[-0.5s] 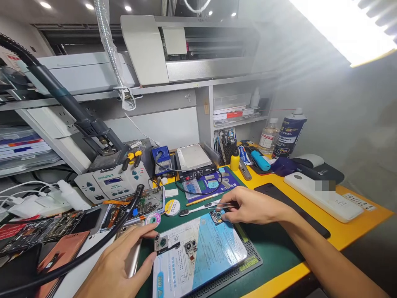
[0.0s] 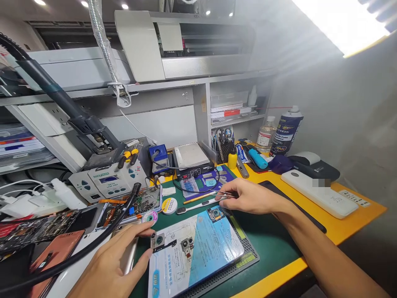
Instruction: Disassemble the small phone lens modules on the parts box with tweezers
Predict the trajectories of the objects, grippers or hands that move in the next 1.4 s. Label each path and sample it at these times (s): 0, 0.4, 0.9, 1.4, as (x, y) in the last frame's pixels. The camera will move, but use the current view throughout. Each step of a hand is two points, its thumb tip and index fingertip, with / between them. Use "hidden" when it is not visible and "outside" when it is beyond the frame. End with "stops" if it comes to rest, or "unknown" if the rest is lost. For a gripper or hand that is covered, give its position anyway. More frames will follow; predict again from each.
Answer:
metal tweezers: (228, 195) (220, 174) (229, 184) (222, 177)
right hand: (221, 204)/(227, 208) (216, 181)/(225, 195) (219, 169)/(221, 186) (213, 186)/(223, 195)

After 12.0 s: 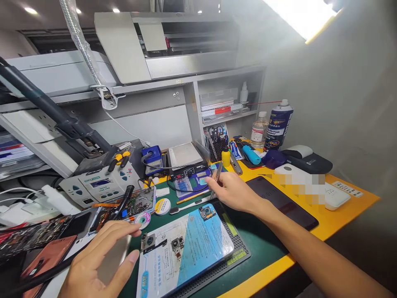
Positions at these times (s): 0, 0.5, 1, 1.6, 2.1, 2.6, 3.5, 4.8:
metal tweezers: (218, 175) (223, 170) (222, 170) (213, 193) (204, 204) (201, 198) (202, 201) (201, 213)
dual-lens phone camera module: (177, 245) (177, 245) (178, 244) (183, 240) (184, 241) (180, 234) (184, 237) (184, 238)
right hand: (204, 180)/(214, 191) (206, 168)/(210, 182) (204, 169)/(209, 182) (198, 196)/(211, 207) (193, 223)/(201, 225) (189, 207)/(191, 215) (188, 211)/(197, 224) (184, 224)/(184, 232)

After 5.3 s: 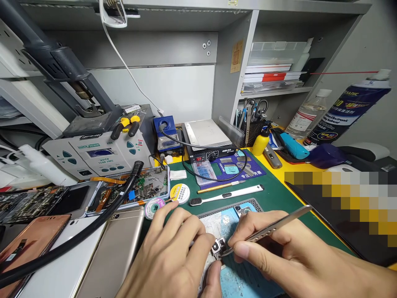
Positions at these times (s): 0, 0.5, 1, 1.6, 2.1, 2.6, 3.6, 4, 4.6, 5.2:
metal tweezers: (267, 231) (268, 233) (269, 219) (266, 220) (267, 227) (267, 231) (270, 234) (273, 235) (276, 240) (278, 243)
right hand: (238, 245)/(234, 258) (238, 249)/(231, 255) (237, 237)/(249, 255) (236, 238)/(249, 256) (236, 238)/(240, 260) (238, 244)/(234, 262) (241, 247)/(232, 259) (243, 250)/(236, 260) (241, 253)/(234, 262) (241, 256)/(234, 266)

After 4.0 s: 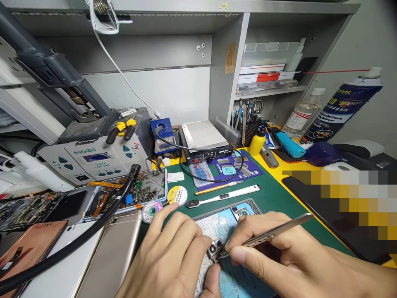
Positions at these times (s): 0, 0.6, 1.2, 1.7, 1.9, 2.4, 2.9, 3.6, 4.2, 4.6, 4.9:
metal tweezers: (267, 236) (270, 241) (272, 243) (274, 248) (275, 244) (297, 179) (306, 167) (283, 167) (280, 163) (255, 158) (242, 181)
left hand: (203, 252)/(210, 251) (205, 253)/(211, 252) (204, 250)/(211, 250) (203, 251)/(211, 253) (204, 252)/(212, 252) (207, 251)/(213, 248) (197, 252)/(211, 246) (161, 205)/(160, 216) (162, 199)/(152, 203) (157, 197)/(152, 203) (148, 204)/(150, 209)
right hand: (238, 252)/(231, 261) (236, 255)/(229, 264) (235, 257)/(229, 268) (239, 260)/(233, 268) (240, 254)/(241, 271) (269, 178)/(273, 195) (275, 166)/(275, 181) (258, 162)/(251, 181) (253, 160)/(251, 180) (249, 169)/(245, 173) (245, 191)/(242, 183)

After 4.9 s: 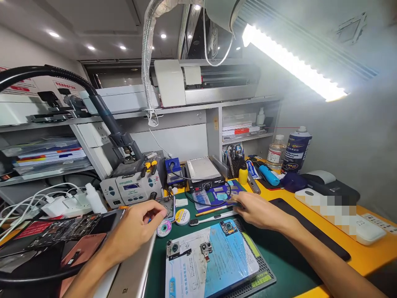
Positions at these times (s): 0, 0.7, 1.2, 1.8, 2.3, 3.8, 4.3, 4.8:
metal tweezers: (228, 202) (217, 205) (210, 197) (210, 199) (208, 198) (201, 189) stops
left hand: (167, 211)/(166, 218) (168, 213)/(167, 220) (166, 214)/(167, 220) (166, 215)/(167, 221) (179, 207)/(176, 209) (196, 210)/(196, 204) stops
right hand: (230, 209)/(229, 205) (232, 205)/(234, 204) (225, 202)/(226, 198) (225, 203)/(226, 199) (217, 201)/(218, 196) (205, 198)/(206, 192) stops

